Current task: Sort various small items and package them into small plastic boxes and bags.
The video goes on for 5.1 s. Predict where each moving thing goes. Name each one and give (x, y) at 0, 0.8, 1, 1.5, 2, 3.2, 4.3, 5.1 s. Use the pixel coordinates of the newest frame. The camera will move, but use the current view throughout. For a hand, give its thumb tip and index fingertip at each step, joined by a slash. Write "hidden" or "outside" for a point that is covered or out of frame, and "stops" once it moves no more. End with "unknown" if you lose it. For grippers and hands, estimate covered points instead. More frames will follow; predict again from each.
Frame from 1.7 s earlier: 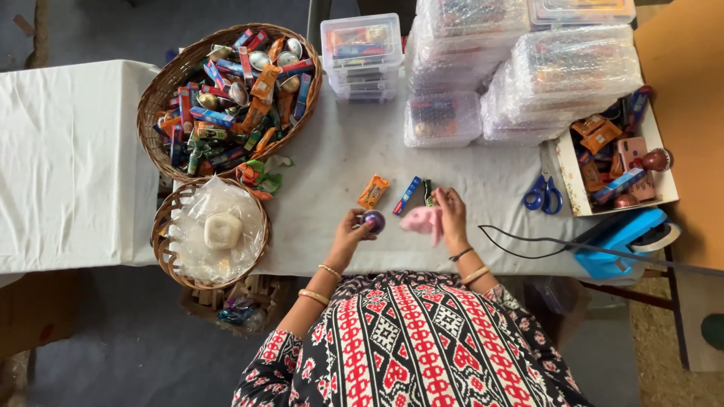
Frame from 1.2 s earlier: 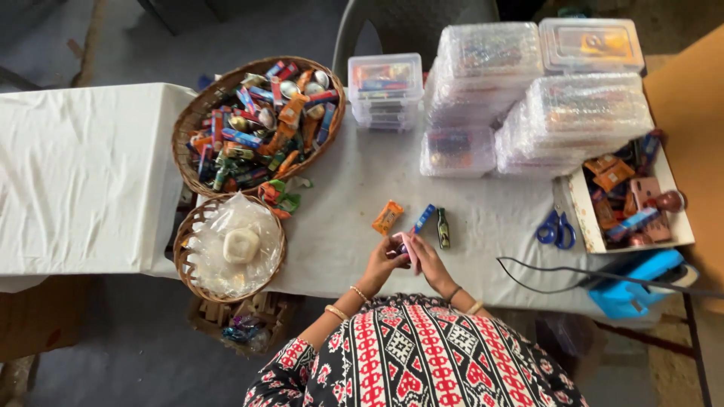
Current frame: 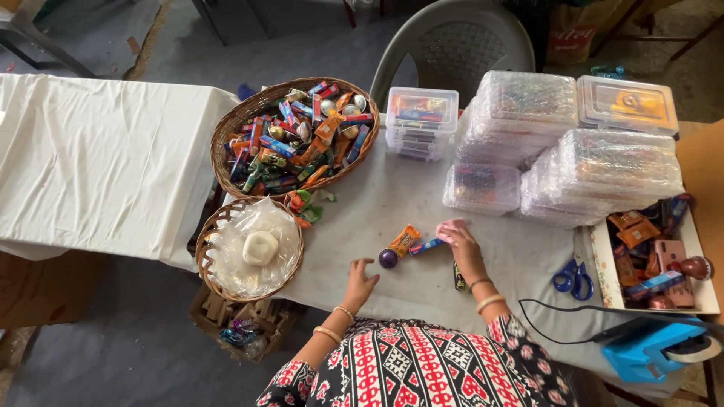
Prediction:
pink cloth: (450, 231) (436, 216) (414, 213) (454, 225) (423, 230) (452, 256) (448, 256) (454, 264)
small clear plastic bag: hidden hidden hidden hidden hidden hidden (330, 231) (411, 259)
left hand: (378, 278)/(372, 260) (371, 292)/(368, 278) (368, 295)/(367, 282) (365, 298)/(366, 285) (378, 284)/(386, 258) (275, 232)/(251, 214) (304, 228)/(298, 227) (379, 257)/(376, 254)
right hand: (448, 241)/(442, 229) (429, 221)/(430, 212) (402, 237)/(399, 226) (463, 236)/(466, 224) (433, 239)/(436, 229) (462, 276)/(460, 262) (450, 279)/(461, 261) (421, 266)/(412, 260)

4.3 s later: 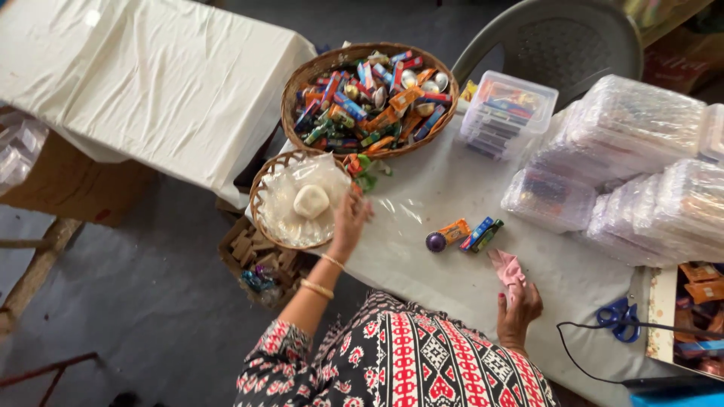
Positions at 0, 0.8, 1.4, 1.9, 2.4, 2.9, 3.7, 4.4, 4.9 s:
small clear plastic bag: (394, 213) (466, 263) (451, 270) (455, 267) (454, 267) (449, 266) (444, 270) (447, 257) (450, 257)
left hand: (369, 203)/(364, 200) (435, 252)/(432, 248) (429, 245)/(428, 247) (430, 257)/(430, 250) (427, 253)/(421, 254) (433, 253)/(431, 251) (430, 252)/(427, 251) (425, 251)/(421, 245) (425, 255)/(420, 238)
right hand: (498, 294)/(515, 279) (475, 273)/(466, 264) (449, 286)/(436, 276) (481, 269)/(466, 254) (483, 269)/(461, 261) (461, 286)/(448, 270) (456, 300)/(444, 291) (466, 283)/(472, 253) (470, 285)/(484, 260)

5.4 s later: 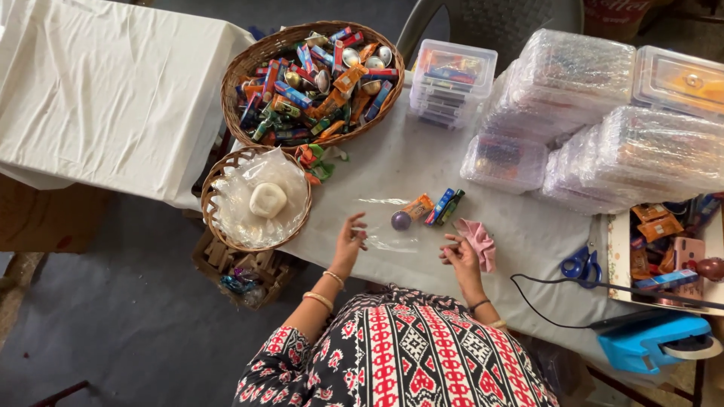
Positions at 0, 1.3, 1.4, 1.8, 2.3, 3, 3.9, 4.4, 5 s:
miniature blue toothpaste box: (439, 206) (449, 210) (454, 204) (449, 204) (432, 199) (416, 203) (417, 209) (420, 201) (411, 200)
small clear plastic bag: (390, 226) (401, 201) (403, 199) (402, 191) (409, 191) (415, 192) (420, 202) (425, 193) (412, 192)
left hand: (366, 234)/(365, 214) (378, 202)/(380, 185) (380, 200)/(384, 183) (381, 194)/(383, 176) (386, 194)/(389, 176) (396, 193)/(398, 177) (397, 197)/(405, 181) (396, 194)/(396, 176) (393, 205)/(397, 193)
right hand: (445, 249)/(446, 236) (455, 219)/(456, 206) (458, 214)/(461, 200) (455, 213)/(456, 202) (442, 211)/(445, 201) (438, 204)/(434, 204) (439, 208)/(435, 210) (433, 209)/(438, 202) (446, 203)/(449, 200)

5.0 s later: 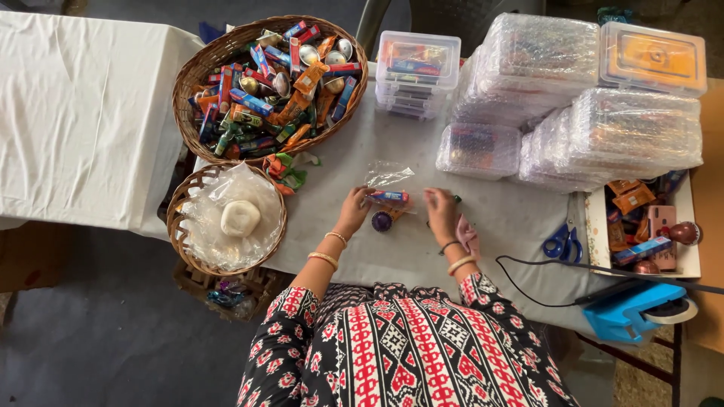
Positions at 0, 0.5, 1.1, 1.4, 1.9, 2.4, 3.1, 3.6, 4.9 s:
small orange packet: (395, 210) (395, 210) (395, 210) (395, 210) (395, 210) (395, 210) (395, 210) (395, 210) (440, 188)
miniature dark green bottle: (455, 200) (445, 216) (438, 190) (441, 192) (433, 187) (383, 179) (384, 186) stops
left hand: (371, 201)/(374, 188) (374, 207)/(378, 190) (373, 209)/(378, 191) (373, 208)/(377, 191) (372, 208)/(376, 191) (371, 208)/(373, 191) (372, 210)/(372, 189) (371, 212)/(369, 188) (371, 219)/(367, 193)
right hand: (425, 193)/(427, 189) (447, 208)/(452, 200) (453, 184)/(454, 180) (458, 184)/(459, 182) (452, 182)/(454, 181) (419, 178)/(417, 174) (406, 189)/(398, 177) (426, 197)/(425, 193) (453, 186)/(456, 178)

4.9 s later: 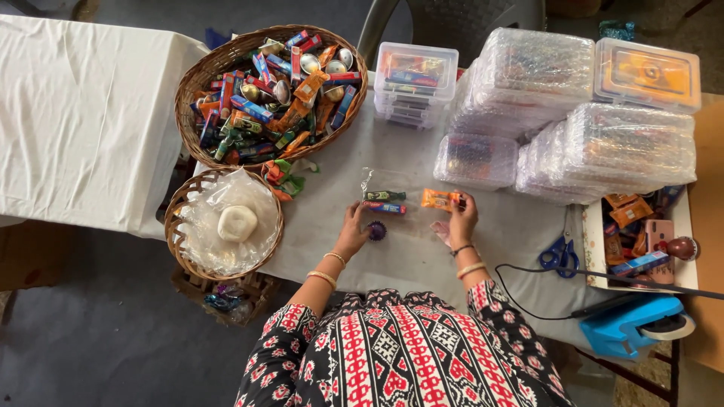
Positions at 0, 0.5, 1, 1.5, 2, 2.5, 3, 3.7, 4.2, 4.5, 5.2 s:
shiny purple round object: (377, 231) (377, 231) (377, 231) (377, 231) (373, 233) (421, 236) (414, 192) (395, 189) (403, 181) stops
small orange packet: (440, 200) (407, 186) (384, 184) (381, 188) (382, 180) stops
left hand: (371, 229)/(367, 203) (371, 230)/(366, 203) (371, 229)/(367, 204) (372, 229)/(367, 203) (364, 226)/(365, 203) (365, 229)/(366, 204) (368, 230)/(367, 204) (368, 232)/(368, 205) (368, 233)/(367, 205) (368, 234)/(362, 201) (362, 247)/(368, 222)
right hand: (453, 198)/(456, 191) (424, 189)/(429, 185) (414, 179)/(398, 182) (410, 185)/(399, 185) (374, 246)/(370, 233) (408, 239)/(414, 230) (421, 190)/(423, 180) (410, 193)/(410, 188) (409, 191)/(421, 181) (420, 201)/(427, 190) (450, 284)/(453, 264)

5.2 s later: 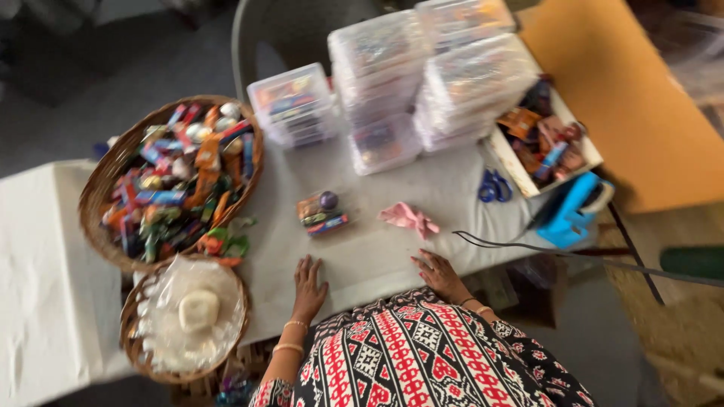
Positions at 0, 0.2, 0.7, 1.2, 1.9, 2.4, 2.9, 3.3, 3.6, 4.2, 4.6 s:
pink cloth: (409, 219) (409, 219) (409, 219) (409, 219) (409, 219) (409, 219) (409, 219) (409, 219) (409, 219) (408, 219) (420, 199)
clear plastic box with hinged lid: hidden hidden (707, 39) (707, 39) (697, 59) (720, 59) (619, 208) (537, 329) (423, 287) (374, 241) (379, 228)
left hand: (327, 284)/(319, 259) (326, 282)/(321, 258) (326, 284)/(321, 260) (321, 291)/(313, 266) (338, 309)/(317, 281) (340, 306)/(315, 282) (335, 300)/(321, 273) (341, 280)/(337, 266) (379, 286)/(379, 262) (343, 250)/(347, 245) (349, 234)/(348, 228)
right hand: (419, 274)/(412, 256) (435, 276)/(427, 259) (480, 272)/(481, 266) outside (701, 52)/outside outside unknown

